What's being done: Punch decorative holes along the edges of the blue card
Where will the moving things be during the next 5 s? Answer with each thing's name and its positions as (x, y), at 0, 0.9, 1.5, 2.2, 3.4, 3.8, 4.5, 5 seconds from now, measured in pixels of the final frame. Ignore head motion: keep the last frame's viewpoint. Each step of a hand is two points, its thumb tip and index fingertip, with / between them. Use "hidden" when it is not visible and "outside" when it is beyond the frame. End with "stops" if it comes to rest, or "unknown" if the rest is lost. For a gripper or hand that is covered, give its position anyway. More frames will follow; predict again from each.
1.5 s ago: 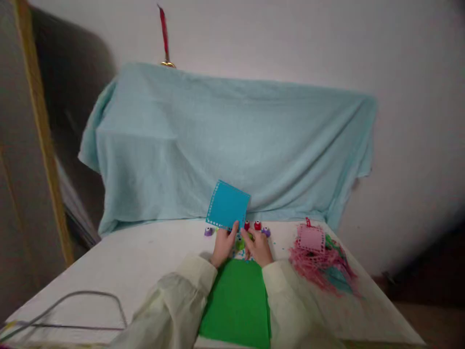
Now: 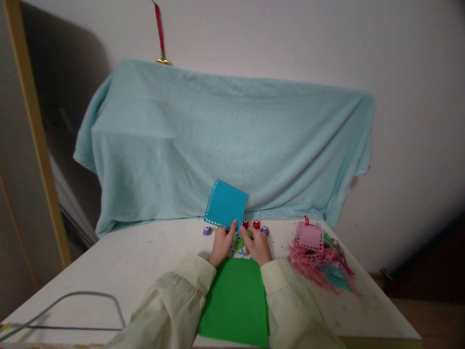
blue card with punched edges: (226, 205) (226, 205) (216, 203) (217, 205) (241, 213) (245, 216) (249, 215) (250, 217)
small green craft punch: (250, 235) (250, 234) (250, 231) (244, 233) (260, 224) (255, 226) stops
left hand: (236, 223)/(234, 234) (236, 223)/(235, 233) (227, 219)/(228, 235) (228, 220)/(229, 235) (245, 230)/(242, 227) (244, 229)/(244, 234) (232, 221)/(233, 221) (229, 219)/(231, 220)
right hand: (243, 229)/(244, 239) (243, 229)/(245, 237) (245, 227)/(241, 234) (246, 226)/(241, 231) (265, 221)/(259, 224) (258, 221)/(255, 228) stops

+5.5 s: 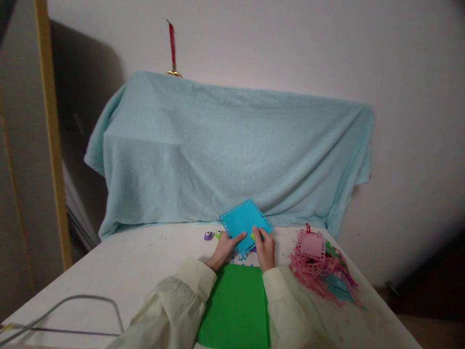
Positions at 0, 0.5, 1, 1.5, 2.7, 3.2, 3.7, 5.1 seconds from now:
blue card with punched edges: (246, 225) (242, 219) (240, 217) (243, 219) (221, 212) (216, 212) (219, 215) (219, 215)
small green craft punch: (254, 236) (259, 234) (261, 232) (263, 233) (247, 232) (238, 246) stops
right hand: (256, 230)/(256, 240) (263, 228)/(258, 235) (268, 226)/(257, 234) (270, 226)/(259, 237) (244, 236)/(248, 231) (233, 250)/(233, 244) stops

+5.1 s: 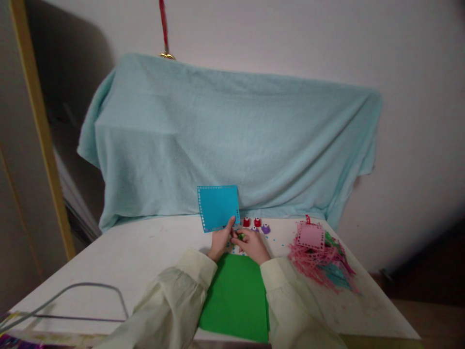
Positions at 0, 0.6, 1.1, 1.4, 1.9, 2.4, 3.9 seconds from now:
right hand: (233, 240)/(233, 236) (243, 227)/(241, 226) (242, 228)/(243, 229) (242, 228)/(243, 229) (243, 228)/(242, 228) (245, 226)/(244, 227) (261, 219)/(257, 219)

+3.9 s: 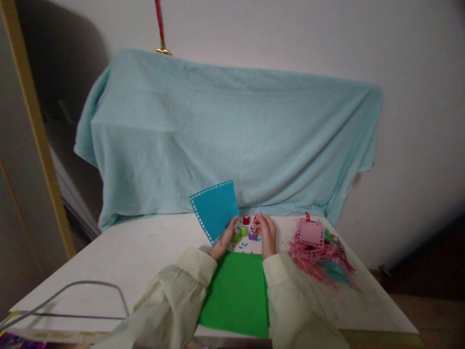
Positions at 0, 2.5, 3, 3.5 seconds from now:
blue card with punched edges: (216, 209) (240, 224) (238, 226) (239, 214)
left hand: (237, 217)/(232, 234) (234, 222)/(235, 213) unknown
right hand: (261, 216)/(257, 217) (260, 219)/(257, 224) (259, 221)/(256, 223) (252, 221)/(248, 216)

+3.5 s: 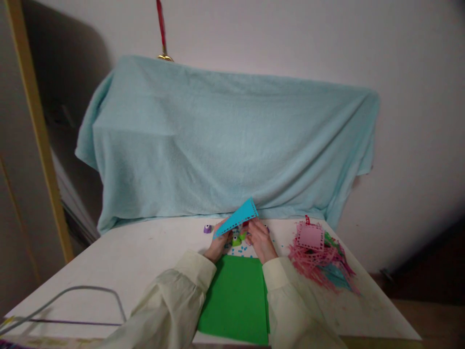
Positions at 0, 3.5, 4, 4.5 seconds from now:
blue card with punched edges: (238, 217) hidden (211, 212) (229, 208)
right hand: (252, 224)/(247, 219) (253, 227)/(251, 227) stops

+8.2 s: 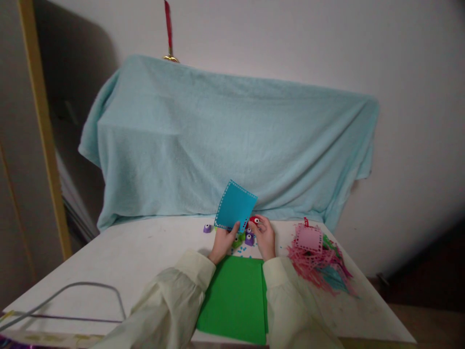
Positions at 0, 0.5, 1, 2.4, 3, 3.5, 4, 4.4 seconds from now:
blue card with punched edges: (235, 207) (240, 208) (247, 212) (240, 214) stops
small red craft punch: (255, 220) (255, 221) (255, 224) (251, 233) stops
left hand: (239, 222)/(239, 219) (240, 224)/(241, 218) (241, 229)/(241, 230) (238, 231)/(239, 231) (239, 231)/(240, 231) (239, 232)/(240, 232) (242, 228)/(244, 225) (243, 229)/(245, 225)
right hand: (253, 223)/(256, 216) (251, 224)/(256, 216) (253, 226)/(254, 223) (249, 225)/(254, 234) (250, 224)/(251, 235) (250, 225)/(250, 235) (252, 223)/(252, 235) (254, 223)/(255, 237)

